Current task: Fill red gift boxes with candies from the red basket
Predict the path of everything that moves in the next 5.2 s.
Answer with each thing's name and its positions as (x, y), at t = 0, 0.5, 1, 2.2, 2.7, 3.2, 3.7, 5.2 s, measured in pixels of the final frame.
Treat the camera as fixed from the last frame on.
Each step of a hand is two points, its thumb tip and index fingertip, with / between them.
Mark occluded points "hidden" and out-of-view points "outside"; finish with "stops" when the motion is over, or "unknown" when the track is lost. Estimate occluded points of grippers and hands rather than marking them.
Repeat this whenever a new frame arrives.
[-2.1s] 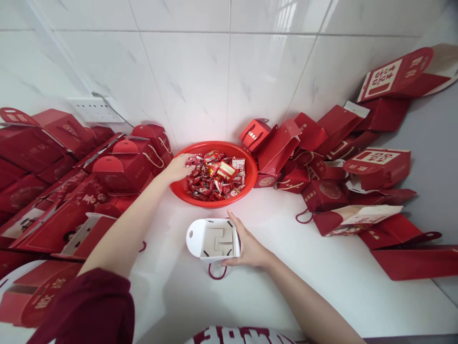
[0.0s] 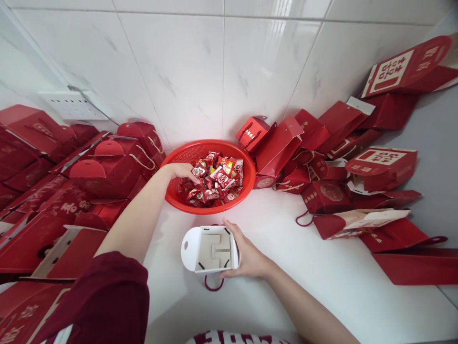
bunch of red and gold candy packets: hidden (198, 179) (202, 177) (200, 175) (212, 209) (215, 256) (222, 259) (214, 258)
left hand: (199, 186)/(199, 181) (199, 165)/(198, 167) (199, 176)/(198, 173) (199, 175)/(204, 171) (212, 197)/(217, 203) (216, 240)/(224, 229) (219, 268)/(221, 259) (205, 179)/(196, 182)

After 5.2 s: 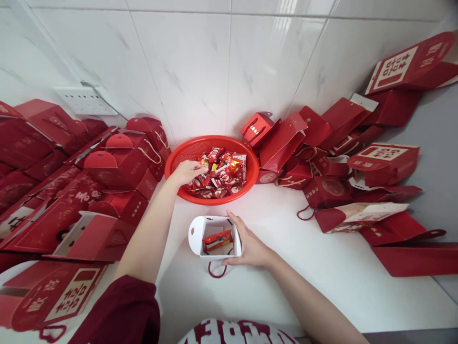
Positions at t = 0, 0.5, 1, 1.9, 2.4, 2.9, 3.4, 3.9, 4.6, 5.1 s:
red gift box with cord handles: (218, 237) (217, 237) (218, 239) (218, 245) (218, 248) (213, 251) (216, 250) (216, 251) (192, 241) (182, 244)
small dark red candy: hidden (202, 168) (209, 210) hidden hidden hidden hidden hidden hidden hidden
left hand: (209, 172)/(200, 175) (206, 165)/(203, 164) (221, 215)/(221, 210) (198, 238)/(205, 219) (213, 267)/(196, 217) (193, 255)/(197, 221) (210, 263)/(207, 228) (209, 253)/(214, 227) (204, 251)/(195, 226) (189, 247)/(183, 222)
right hand: (224, 267)/(228, 210) (223, 268)/(228, 211) (224, 268)/(228, 211) (247, 235)/(238, 219) (237, 279)/(238, 208) (226, 282)/(224, 227) (225, 273)/(223, 224) (229, 248)/(220, 227) (222, 258)/(210, 255) (223, 259)/(211, 259)

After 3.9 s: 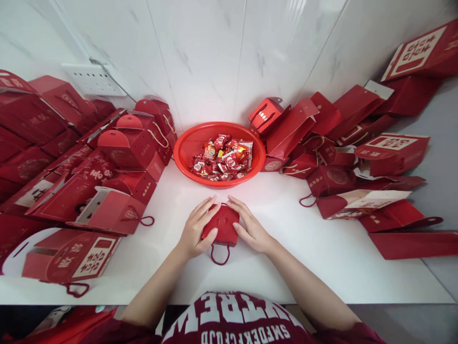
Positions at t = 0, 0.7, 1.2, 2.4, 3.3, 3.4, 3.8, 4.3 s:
red gift box with cord handles: (222, 226) (199, 217) (190, 219) (122, 179) (110, 173) stops
small red gift box with white lining: (299, 165) (299, 165) (299, 165) (299, 165) (299, 165) (299, 165) (299, 165) (309, 159)
left hand: (215, 228)/(220, 204) (210, 227)/(202, 205) (197, 222)/(191, 200) (127, 164)/(106, 149) (201, 209)/(209, 194) (217, 222)/(225, 207) (223, 224)/(230, 206) (224, 225)/(229, 207)
right hand: (234, 224)/(227, 205) (227, 233)/(217, 229) (228, 234)/(217, 233) (227, 231)/(218, 230) (399, 213)/(407, 202) (429, 220)/(440, 206) (316, 164)/(313, 158) (331, 153)/(325, 150)

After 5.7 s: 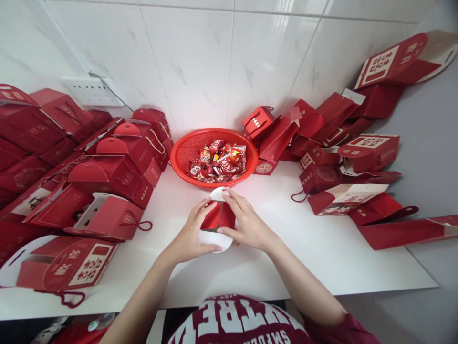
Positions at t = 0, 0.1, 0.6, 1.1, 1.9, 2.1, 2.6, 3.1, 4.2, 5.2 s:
left hand: (222, 249)/(216, 204) (221, 247)/(213, 201) (219, 247)/(214, 202) (222, 241)/(212, 199) (221, 240)/(223, 204) (225, 231)/(237, 219) (218, 231)/(202, 196) (223, 245)/(200, 196) (225, 244)/(202, 196) (221, 240)/(210, 196)
right hand: (218, 232)/(222, 193) (215, 241)/(220, 194) (219, 251)/(222, 199) (236, 225)/(232, 205) (220, 243)/(226, 198) (220, 243)/(225, 199) (219, 246)/(231, 195) (227, 240)/(234, 194) (232, 210)/(230, 193) (222, 247)/(229, 195)

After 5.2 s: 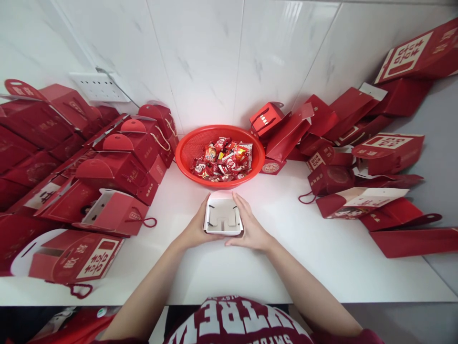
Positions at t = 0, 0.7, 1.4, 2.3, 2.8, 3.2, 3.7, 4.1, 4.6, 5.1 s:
square red candy packet with round emblem: hidden hidden (208, 148) (230, 217) stops
red candy packet with white label: hidden hidden hidden hidden hidden (217, 163) (203, 152) (203, 153) (206, 155) (224, 202)
left hand: (225, 240)/(214, 194) (183, 179)/(186, 175) (214, 155)/(208, 148) (212, 156)/(210, 155) (216, 171)/(209, 168) (216, 162)/(211, 165) (206, 137)/(207, 151) (206, 139)/(212, 153) (210, 147)/(219, 154) (227, 206)/(236, 193)
right hand: (226, 247)/(234, 194) (225, 235)/(236, 192) stops

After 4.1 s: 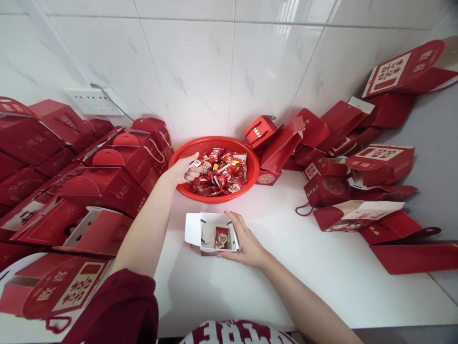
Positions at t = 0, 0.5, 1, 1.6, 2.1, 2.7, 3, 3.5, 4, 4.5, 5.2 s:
red candy packet with white label: (198, 167) (201, 169) (219, 220) hidden hidden hidden hidden hidden hidden hidden hidden
small bright red candy: hidden hidden hidden hidden hidden (212, 174) (215, 181) (183, 225) (178, 230) (196, 228) (211, 232)
left hand: (201, 153)/(207, 166) (205, 161)/(215, 167) (221, 225)/(231, 210) (210, 198)/(212, 190) (201, 196)/(207, 190) (218, 177)/(211, 182) (222, 186)/(229, 186) (215, 204)/(219, 207) (183, 234)/(182, 226) (193, 232)/(197, 223) (217, 259)/(204, 203)
right hand: (218, 257)/(226, 211) (218, 257)/(226, 211) (218, 258)/(224, 213) (218, 257)/(226, 212) (218, 256)/(226, 211) (218, 257)/(226, 211) (218, 256)/(227, 211) (219, 257)/(228, 210) (224, 248)/(233, 206) (222, 252)/(230, 209) (219, 257)/(230, 209)

